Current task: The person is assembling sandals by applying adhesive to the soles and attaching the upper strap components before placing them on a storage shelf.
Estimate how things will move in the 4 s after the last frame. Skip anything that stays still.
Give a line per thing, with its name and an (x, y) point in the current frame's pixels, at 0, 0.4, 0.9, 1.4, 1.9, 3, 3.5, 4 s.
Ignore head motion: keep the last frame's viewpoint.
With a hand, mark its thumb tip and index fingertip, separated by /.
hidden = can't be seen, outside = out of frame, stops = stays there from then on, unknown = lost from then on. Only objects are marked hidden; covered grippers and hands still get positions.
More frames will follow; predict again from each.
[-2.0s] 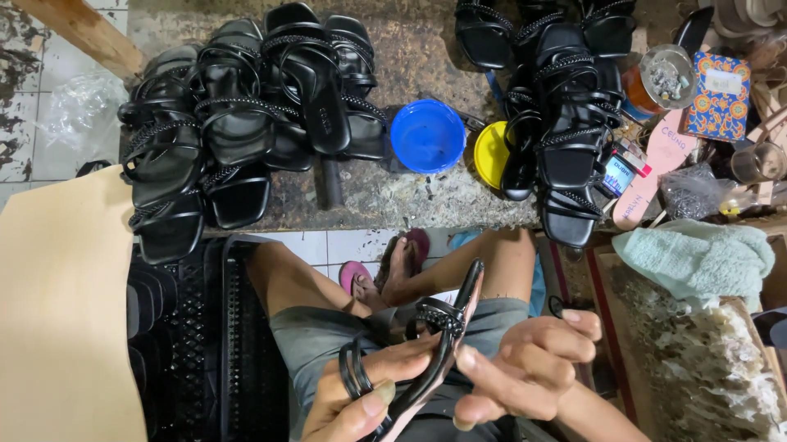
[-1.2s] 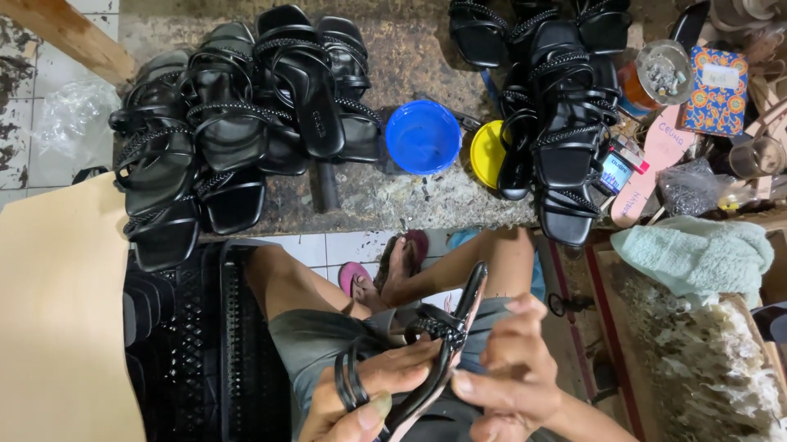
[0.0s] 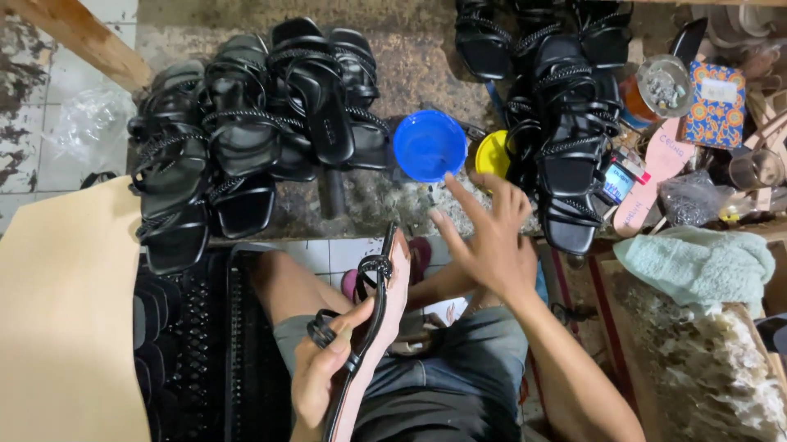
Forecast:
black strappy sandal with pink underside: (371, 331) (366, 324) (370, 320) (382, 333) (418, 350) (420, 359) (426, 366) (416, 352)
left hand: (343, 337)/(369, 302) (337, 328)/(359, 294) (343, 322)/(369, 289) (349, 357)/(389, 322) (373, 392)/(416, 348) (379, 391)/(420, 357) (364, 390)/(414, 363) (368, 379)/(418, 343)
right hand: (436, 216)/(445, 183) (426, 216)/(436, 177) (412, 190)/(425, 154) (471, 265)/(450, 235) (453, 383)/(436, 328) (479, 402)/(453, 349) (484, 402)/(464, 340) (457, 372)/(436, 327)

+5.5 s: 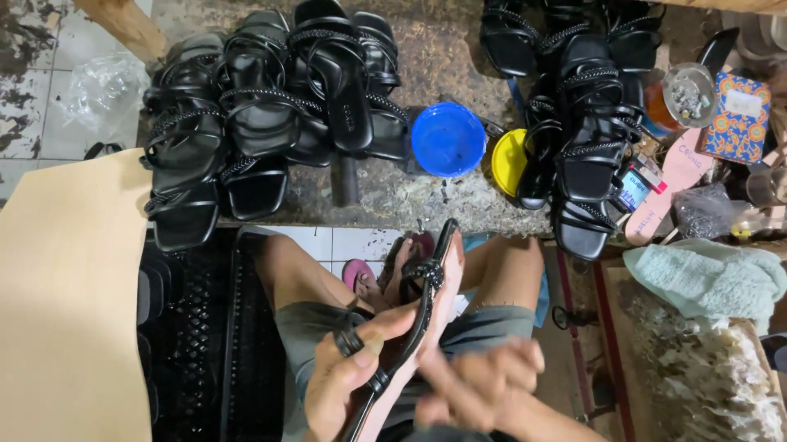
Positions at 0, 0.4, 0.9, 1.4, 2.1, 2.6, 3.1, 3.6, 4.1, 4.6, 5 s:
black strappy sandal with pink underside: (412, 339) (423, 356) (430, 349) (436, 343) (433, 338) (434, 333) (435, 338) (426, 332) (401, 319) (411, 304) (425, 319)
left hand: (374, 359)/(415, 320) (390, 371)/(431, 339) (396, 364)/(436, 333) (408, 360)/(439, 325) (407, 349)/(441, 316) (407, 354)/(442, 309) (407, 358)/(442, 311) (390, 345)/(429, 304) (361, 315)/(403, 283) (369, 303)/(405, 270) (390, 321)/(430, 287)
right hand: (431, 419)/(428, 350) (461, 376)/(451, 308) (452, 397)/(452, 327) (475, 361)/(475, 308) (441, 392)/(442, 334) (462, 409)/(448, 349) (462, 440)/(439, 371) (449, 430)/(428, 360) (435, 172)/(445, 162) (463, 385)/(436, 325) (437, 427)/(422, 351)

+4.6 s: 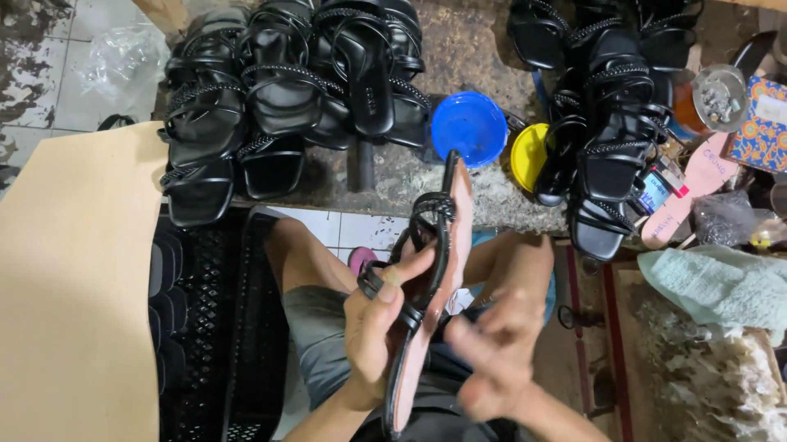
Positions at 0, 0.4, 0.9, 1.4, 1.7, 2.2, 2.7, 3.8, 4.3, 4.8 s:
black strappy sandal with pink underside: (433, 292) (450, 307) (455, 316) (453, 313) (453, 308) (455, 309) (455, 289) (438, 244) (448, 264) (454, 271)
left hand: (391, 288)/(428, 257) (414, 307)/(456, 275) (416, 318)/(459, 287) (418, 315)/(460, 285) (418, 323)/(459, 285) (417, 316)/(460, 284) (419, 292)/(458, 262) (397, 246)/(404, 192) (417, 258)/(421, 203) (421, 252)/(434, 205)
right hand: (482, 376)/(455, 315) (454, 416)/(440, 340) (456, 428)/(436, 365) outside/(436, 376) (454, 432)/(437, 373) (463, 421)/(438, 399) outside/(427, 386) (446, 399)/(415, 331) (456, 399)/(426, 336) (449, 426)/(431, 364)

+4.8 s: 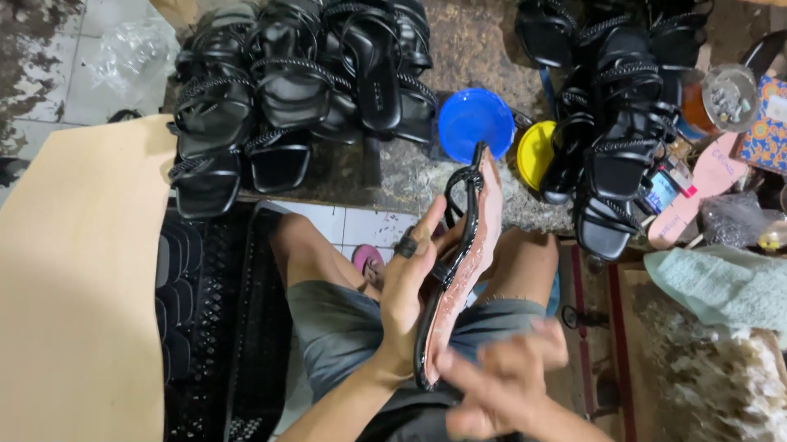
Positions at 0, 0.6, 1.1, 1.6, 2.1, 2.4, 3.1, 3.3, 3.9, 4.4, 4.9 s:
black strappy sandal with pink underside: (460, 265) (469, 277) (469, 275) (459, 270) (433, 277) (417, 301) (424, 286) (434, 291) (454, 315) (455, 328) (453, 333)
left hand: (427, 246)/(440, 200) (439, 244)/(467, 217) (456, 263)/(462, 228) (427, 240)/(444, 207) (395, 248)/(424, 215) (362, 233)/(414, 275) (423, 292)/(387, 229) (436, 299)/(405, 231) (472, 334)/(454, 269) (482, 346)/(464, 266) (478, 350)/(472, 269)
right hand: (454, 419)/(437, 357) (428, 428)/(431, 353) (418, 407)/(427, 337) (421, 400)/(426, 317) (537, 301)/(568, 270) (510, 276)/(527, 204) (475, 165)/(488, 142) (504, 192)/(478, 183) (481, 355)/(482, 277) (482, 369)/(462, 296) (490, 365)/(468, 300)

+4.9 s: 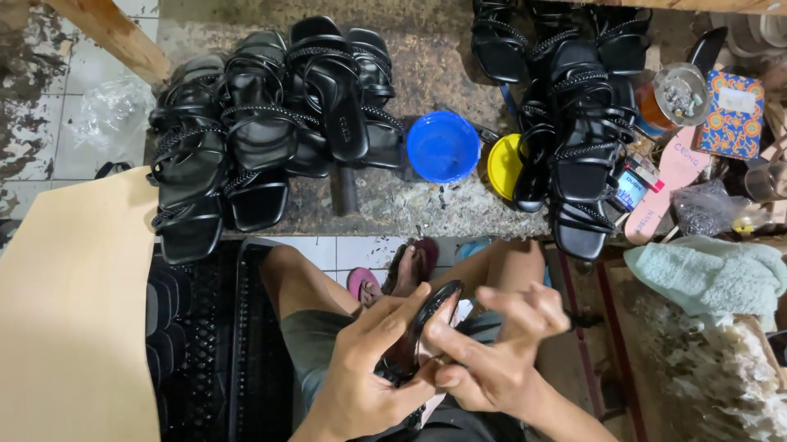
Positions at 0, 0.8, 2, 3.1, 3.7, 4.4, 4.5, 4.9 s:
black strappy sandal with pink underside: (418, 351) (392, 346) (403, 375) (396, 376) (394, 351) (370, 339) (377, 341) (373, 346)
left hand: (446, 364)/(429, 288) (411, 331)/(398, 271) (422, 370)/(427, 301) (413, 361)/(426, 282) (365, 312)/(403, 307) (354, 298)/(372, 282) (363, 301)/(382, 288) (356, 308)/(376, 293)
right hand: (452, 378)/(432, 317) (425, 181)/(439, 157) (444, 375)/(437, 305) (436, 384)/(423, 325) (455, 286)/(455, 223) (439, 185)/(451, 155) (430, 185)/(443, 150) (456, 198)/(447, 197)

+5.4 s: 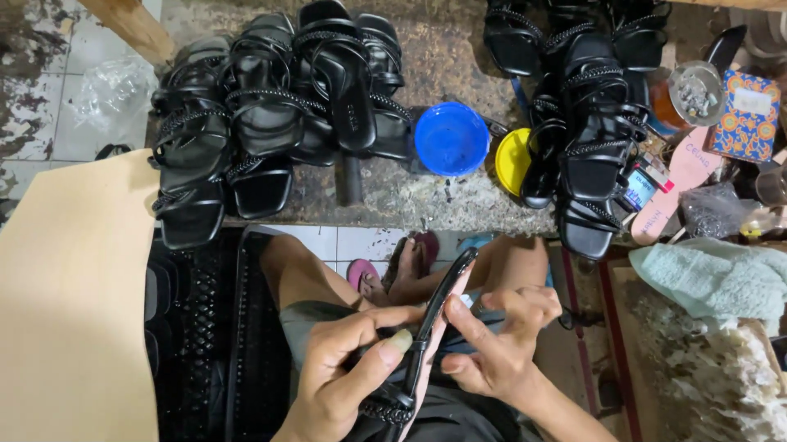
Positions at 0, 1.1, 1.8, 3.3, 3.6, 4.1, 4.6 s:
black strappy sandal with pink underside: (419, 356) (425, 359) (387, 335) (436, 359) (433, 363) (405, 344) (408, 334)
left hand: (397, 340)/(419, 334) (411, 341)/(429, 332) (361, 313)/(388, 304) (424, 346)/(399, 380) (421, 343)/(442, 326) (388, 312)/(414, 301) (358, 317)/(380, 317)
right hand: (444, 377)/(440, 314) (456, 390)/(456, 327) (441, 166)/(450, 149) (469, 388)/(453, 337) (461, 392)/(451, 339) (478, 328)/(480, 286) (481, 267)/(507, 186)

